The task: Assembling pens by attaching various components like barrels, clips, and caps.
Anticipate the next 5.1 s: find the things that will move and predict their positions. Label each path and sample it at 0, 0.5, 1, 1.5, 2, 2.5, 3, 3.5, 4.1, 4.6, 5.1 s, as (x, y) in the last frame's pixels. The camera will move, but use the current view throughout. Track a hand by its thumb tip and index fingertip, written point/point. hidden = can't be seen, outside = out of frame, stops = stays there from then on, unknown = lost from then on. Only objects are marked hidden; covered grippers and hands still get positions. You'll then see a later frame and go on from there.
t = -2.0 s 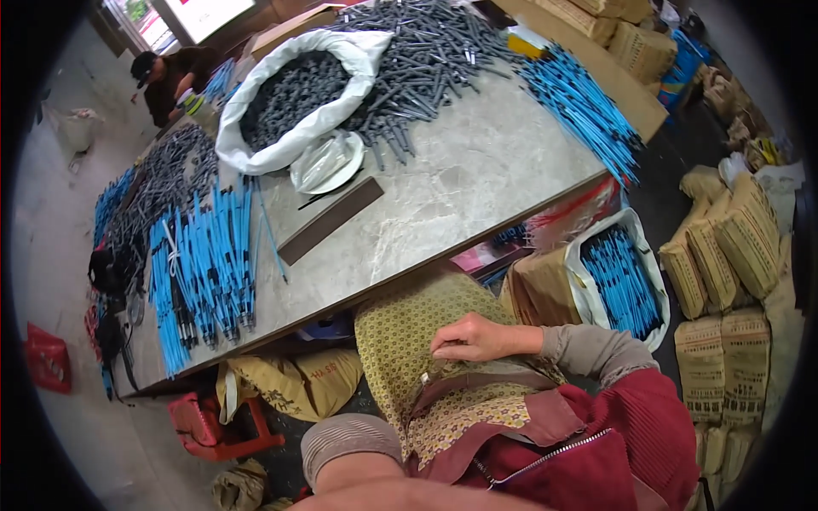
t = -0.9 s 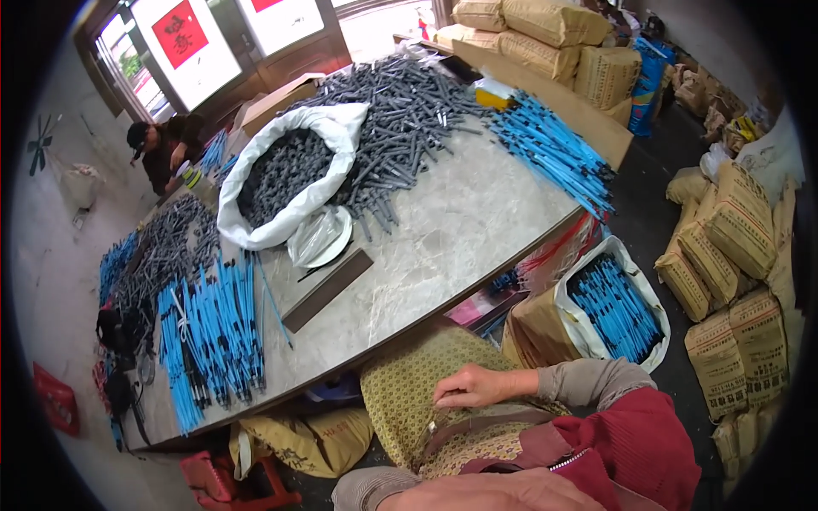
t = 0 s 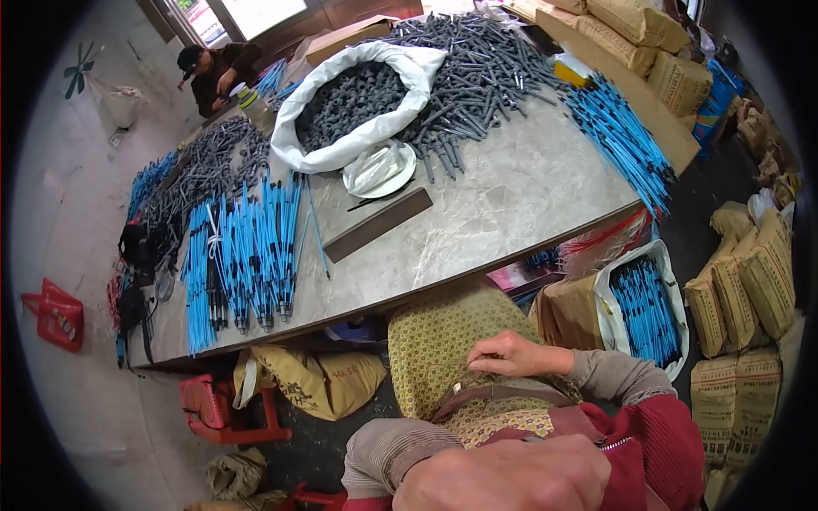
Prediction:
thin-framed eyeglasses: (458, 387) (456, 389) (458, 386) (457, 388) (462, 388) (458, 387) (458, 383) (457, 371) (451, 351) (454, 370) (408, 379)
left hand: outside outside/(653, 459) outside/(676, 447) outside/(674, 487) outside/(649, 496) outside/(557, 497) (328, 227)/(332, 220) (351, 319)/(353, 313) (427, 362)/(423, 348) (436, 384)/(434, 380) (398, 380)/(398, 374)
right hand: (473, 370)/(471, 366) (471, 370)/(467, 366) (475, 369)/(472, 365) (474, 368)/(472, 365) (479, 367)/(475, 364) (478, 366)/(475, 362) (478, 360)/(475, 357) (480, 347)/(478, 341) (483, 329)/(480, 321) (467, 341)/(464, 335) (435, 383)/(425, 361)

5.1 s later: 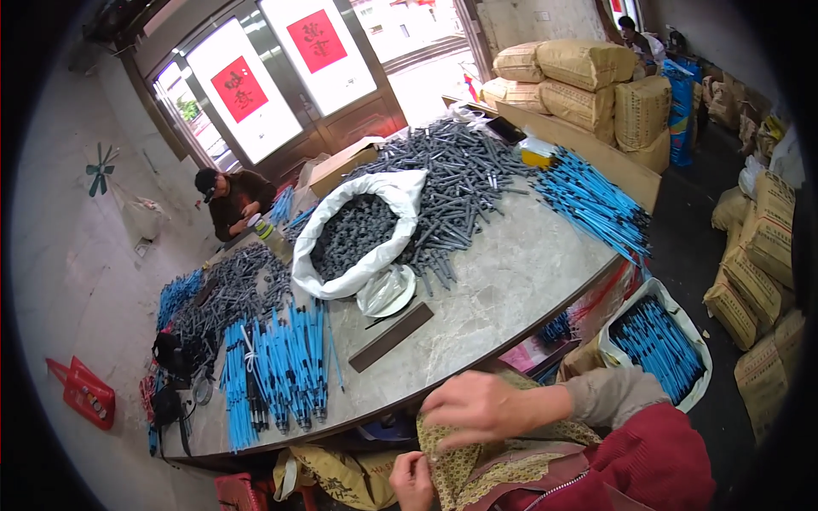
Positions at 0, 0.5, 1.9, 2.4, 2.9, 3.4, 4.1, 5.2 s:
thin-framed eyeglasses: (435, 457) (433, 445) (435, 439) (434, 440) (434, 440) (435, 439) (406, 432) (454, 432)
right hand: (445, 450)/(435, 435) outside outside outside outside outside (501, 465)/(495, 461) (484, 407)/(471, 401)

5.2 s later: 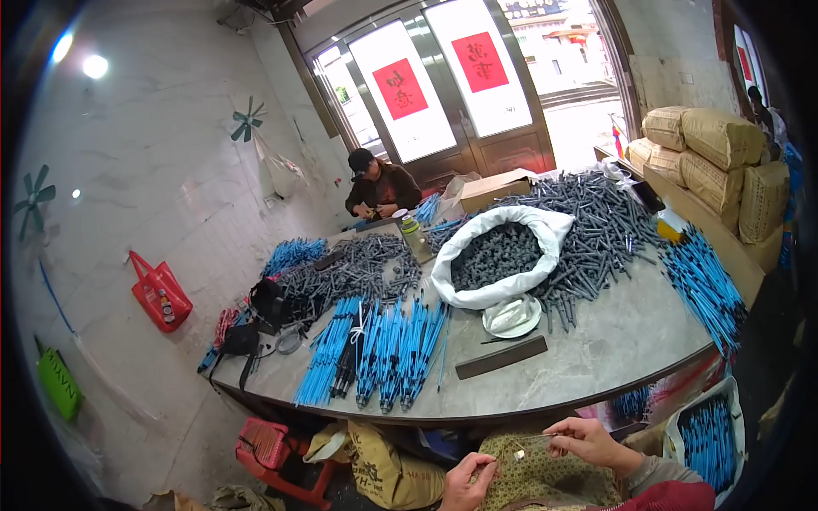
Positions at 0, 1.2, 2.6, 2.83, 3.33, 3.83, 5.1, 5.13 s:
thin-framed eyeglasses: (519, 454) (520, 460) (535, 482) (543, 497) hidden hidden hidden hidden
left hand: (491, 464)/(492, 461) (500, 467)/(499, 461) outside outside outside outside (424, 380)/(423, 365) (439, 352)/(440, 341)
right hand: (554, 440)/(545, 432) (549, 455)/(553, 447) (637, 490)/(643, 476) (654, 502)/(665, 483) (662, 506)/(671, 502) (669, 496)/(667, 502) (626, 284)/(608, 283) (608, 260)/(589, 258)

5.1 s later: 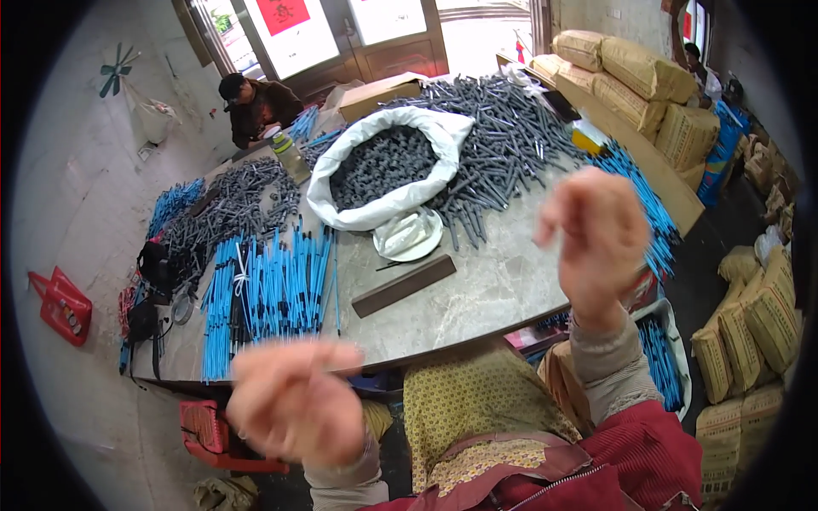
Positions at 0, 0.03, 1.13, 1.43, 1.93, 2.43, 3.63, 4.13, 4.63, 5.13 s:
yellow-handled pliers: hidden hidden hidden (412, 163) (411, 162) (409, 162) (359, 181) (363, 177) (389, 184) (504, 204)
left hand: (303, 385)/(291, 369) (319, 324)/(314, 311) (423, 216)/(420, 208) (424, 218)/(422, 209) (424, 217)/(421, 207) (425, 216)/(422, 206) (369, 196)/(357, 185) (373, 195)/(354, 179) (394, 195)/(376, 174) (457, 232)/(456, 222)
right hand: (600, 209)/(572, 206) (560, 169)/(529, 165) (417, 197)/(420, 198) (408, 148)/(401, 145) (418, 169)/(411, 166) (415, 157)/(403, 149) (387, 133)/(377, 130) (386, 161)/(382, 132) (397, 210)/(390, 174) (498, 218)/(510, 209)

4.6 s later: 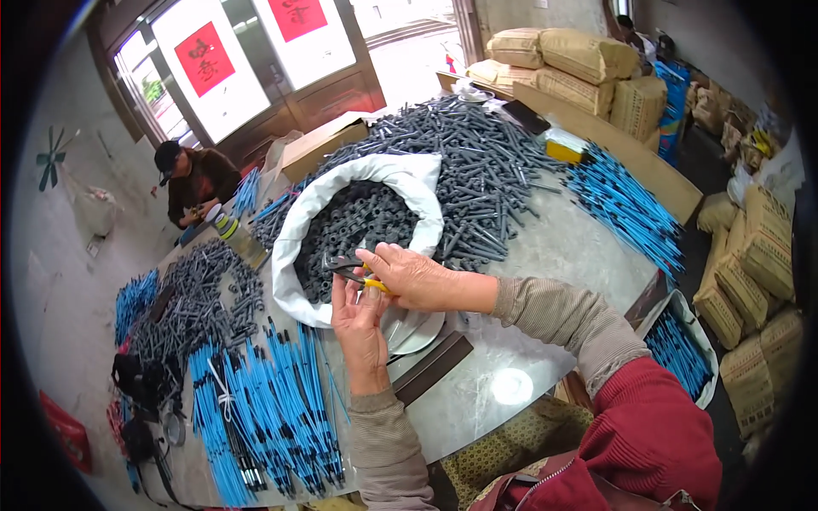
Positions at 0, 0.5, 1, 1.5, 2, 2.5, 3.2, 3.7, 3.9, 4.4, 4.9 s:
yellow-handled pliers: (363, 273) (498, 255) (465, 259) (471, 256) (481, 259) stops
left hand: (373, 287)/(342, 261) (457, 307)/(452, 294) (488, 309)/(486, 296) (500, 330)/(505, 316) (504, 460)/(508, 454) outside outside unknown
right hand: (379, 298)/(360, 259) (494, 273)/(503, 257) (459, 275)/(475, 253) (458, 268)/(475, 251) (474, 247)/(482, 237) (482, 233)/(487, 230) (490, 232)/(492, 231) (604, 234)/(607, 229) (629, 228)/(634, 220) (615, 206)/(630, 179) (616, 235)/(629, 198)

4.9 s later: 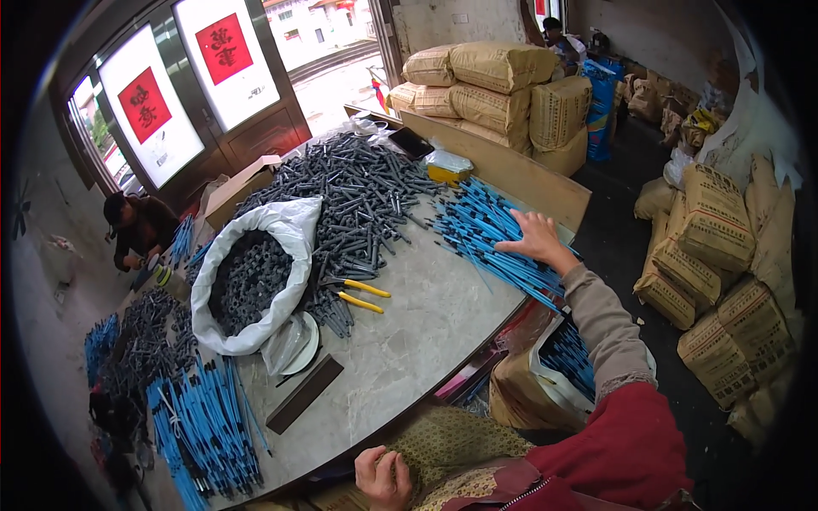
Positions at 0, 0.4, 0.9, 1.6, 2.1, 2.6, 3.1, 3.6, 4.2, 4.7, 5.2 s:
yellow-handled pliers: (350, 291) (350, 291) (350, 291) (350, 291) (350, 291) (350, 291) (350, 291) (350, 291) (350, 286) (339, 336) (336, 333)
left hand: (397, 456)/(392, 452) (390, 463)/(385, 458) (364, 425)/(356, 420) (362, 428)/(357, 422) (363, 428)/(359, 424) (364, 428)/(359, 423) (366, 437)/(361, 429) (371, 434)/(361, 423) (367, 419)/(363, 412) (333, 420)/(324, 413) (325, 393)/(314, 379)
right hand: (498, 249)/(515, 210) (493, 244)/(511, 207) (464, 144)/(479, 155) (449, 145)/(477, 163) (445, 152)/(474, 160) (450, 174)/(463, 158) (455, 171)/(456, 167) (440, 171)/(449, 168) (364, 300)/(366, 278) (358, 346)/(349, 321) (357, 349)/(350, 317)

